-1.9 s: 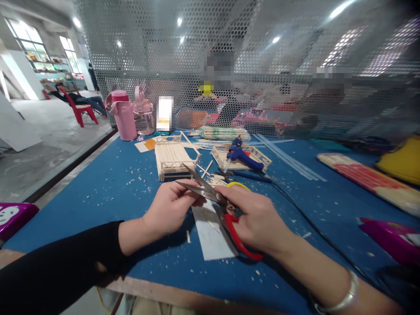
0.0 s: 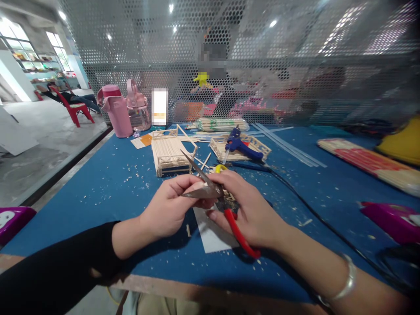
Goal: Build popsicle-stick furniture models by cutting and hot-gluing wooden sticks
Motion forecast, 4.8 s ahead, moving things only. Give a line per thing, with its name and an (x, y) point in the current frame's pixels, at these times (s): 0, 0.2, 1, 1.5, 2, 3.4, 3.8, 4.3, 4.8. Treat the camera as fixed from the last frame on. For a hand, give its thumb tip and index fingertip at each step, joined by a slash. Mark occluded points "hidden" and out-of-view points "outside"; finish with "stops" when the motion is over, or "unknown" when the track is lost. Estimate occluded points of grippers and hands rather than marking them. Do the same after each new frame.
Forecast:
red and yellow handled scissors: (223, 201) (224, 202) (227, 202) (237, 196) (227, 202) (237, 184) (238, 183) (237, 183) (242, 180)
thin wooden stick: hidden hidden hidden (201, 169) hidden (208, 187) (211, 188) (208, 189) (212, 189)
left hand: (211, 182)/(209, 197) (213, 183)/(210, 197) (211, 189)/(206, 197) (207, 177)/(201, 193) (207, 183)/(202, 200) (208, 192)/(213, 193) (216, 190)/(219, 195) (209, 191)/(215, 192) (211, 193)/(216, 194)
right hand: (210, 207)/(205, 182) (210, 206)/(205, 183) (222, 202)/(207, 187) (221, 198)/(207, 185) (218, 208)/(205, 185) (210, 188)/(212, 173) (213, 187)/(208, 171) (210, 187)/(212, 172) (215, 185)/(217, 170)

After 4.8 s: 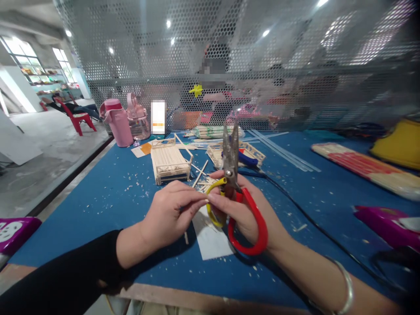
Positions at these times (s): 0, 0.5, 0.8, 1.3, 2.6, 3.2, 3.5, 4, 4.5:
red and yellow handled scissors: (233, 189) (218, 205) (218, 207) (218, 207) (221, 207) (219, 203) (218, 202) (217, 203) (218, 206)
left hand: (205, 201)/(210, 202) (204, 193)/(198, 197) (200, 200)/(196, 205) (203, 200)/(195, 205) (203, 198)/(199, 198) (202, 190)/(197, 187) (204, 195)/(196, 188) (205, 195)/(197, 193) (203, 194)/(198, 203)
right hand: (208, 194)/(211, 179) (197, 216)/(203, 187) (198, 217)/(202, 187) (196, 223)/(202, 186) (204, 220)/(206, 190) (197, 214)/(204, 186) (195, 216)/(204, 184) (197, 215)/(203, 185) (195, 224)/(200, 187)

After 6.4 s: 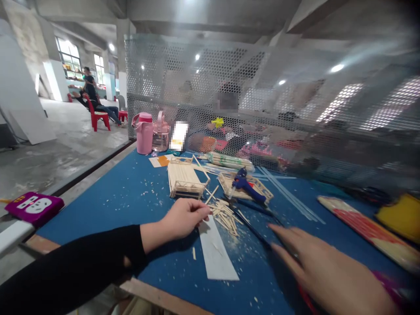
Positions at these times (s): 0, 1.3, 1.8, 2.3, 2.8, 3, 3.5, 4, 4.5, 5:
wooden stick furniture model with slats and railing: (186, 179) (202, 199) (202, 204) (203, 205) (203, 204) (203, 204) (208, 203) (206, 208) stops
thin wooden stick: (207, 211) (208, 189) (204, 191) (202, 193) (201, 193) (200, 195) (203, 189) (202, 197) stops
left hand: (210, 210)/(209, 217) (205, 199)/(201, 163) (206, 201)/(209, 176) (207, 207)/(212, 174) (206, 206)/(211, 175) (204, 207)/(206, 172) (210, 205)/(214, 174) (216, 213)/(216, 182) stops

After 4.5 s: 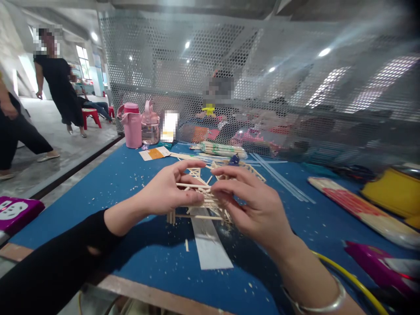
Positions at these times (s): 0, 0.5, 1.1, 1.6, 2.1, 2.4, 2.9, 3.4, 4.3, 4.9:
wooden stick furniture model with slats and railing: (197, 197) (196, 197) (197, 197) (196, 197) (196, 196) (197, 196) (197, 198) (198, 198) (198, 189) (194, 186)
thin wooden stick: (194, 186) (193, 187) (193, 188) (193, 187) (193, 187) (193, 186) (193, 187) (192, 189) (191, 183) (186, 180)
left hand: (206, 201)/(205, 169) (207, 203)/(208, 169) (208, 203)/(207, 169) (207, 203)/(205, 169) (207, 201)/(204, 168) (207, 201)/(204, 168) (207, 201)/(206, 169) (207, 203)/(207, 171) (208, 191)/(200, 165) (205, 185)/(196, 161)
right hand: (219, 189)/(212, 192) (217, 189)/(211, 195) (217, 194)/(213, 198) (216, 192)/(210, 194) (217, 190)/(209, 194) (217, 189)/(210, 194) (218, 189)/(209, 194) (218, 194)/(210, 195) (216, 189)/(204, 184) (209, 184)/(197, 176)

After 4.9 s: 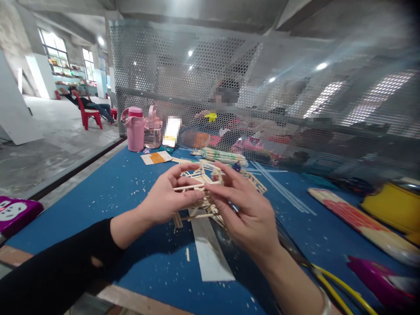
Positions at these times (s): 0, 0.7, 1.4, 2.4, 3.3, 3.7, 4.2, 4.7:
thin wooden stick: (190, 187) (193, 185) (193, 184) (192, 185) (191, 184) (191, 183) (191, 184) (199, 183)
left hand: (209, 194)/(200, 169) (204, 189)/(196, 169) (206, 188)/(195, 169) (205, 190)/(195, 168) (205, 196)/(197, 168) (205, 194)/(197, 169) (203, 198)/(203, 183) (198, 191)/(202, 176)

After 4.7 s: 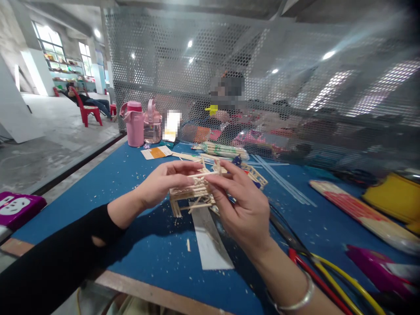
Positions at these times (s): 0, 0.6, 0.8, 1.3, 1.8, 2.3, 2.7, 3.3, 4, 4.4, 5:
left hand: (198, 183)/(202, 169) (204, 180)/(195, 160) (202, 181)/(193, 161) (203, 180)/(194, 161) (203, 179)/(194, 162) (202, 180)/(193, 163) (203, 177)/(194, 161) (199, 186)/(196, 162) (205, 184)/(197, 162) (204, 182)/(197, 164) (213, 187)/(201, 169)

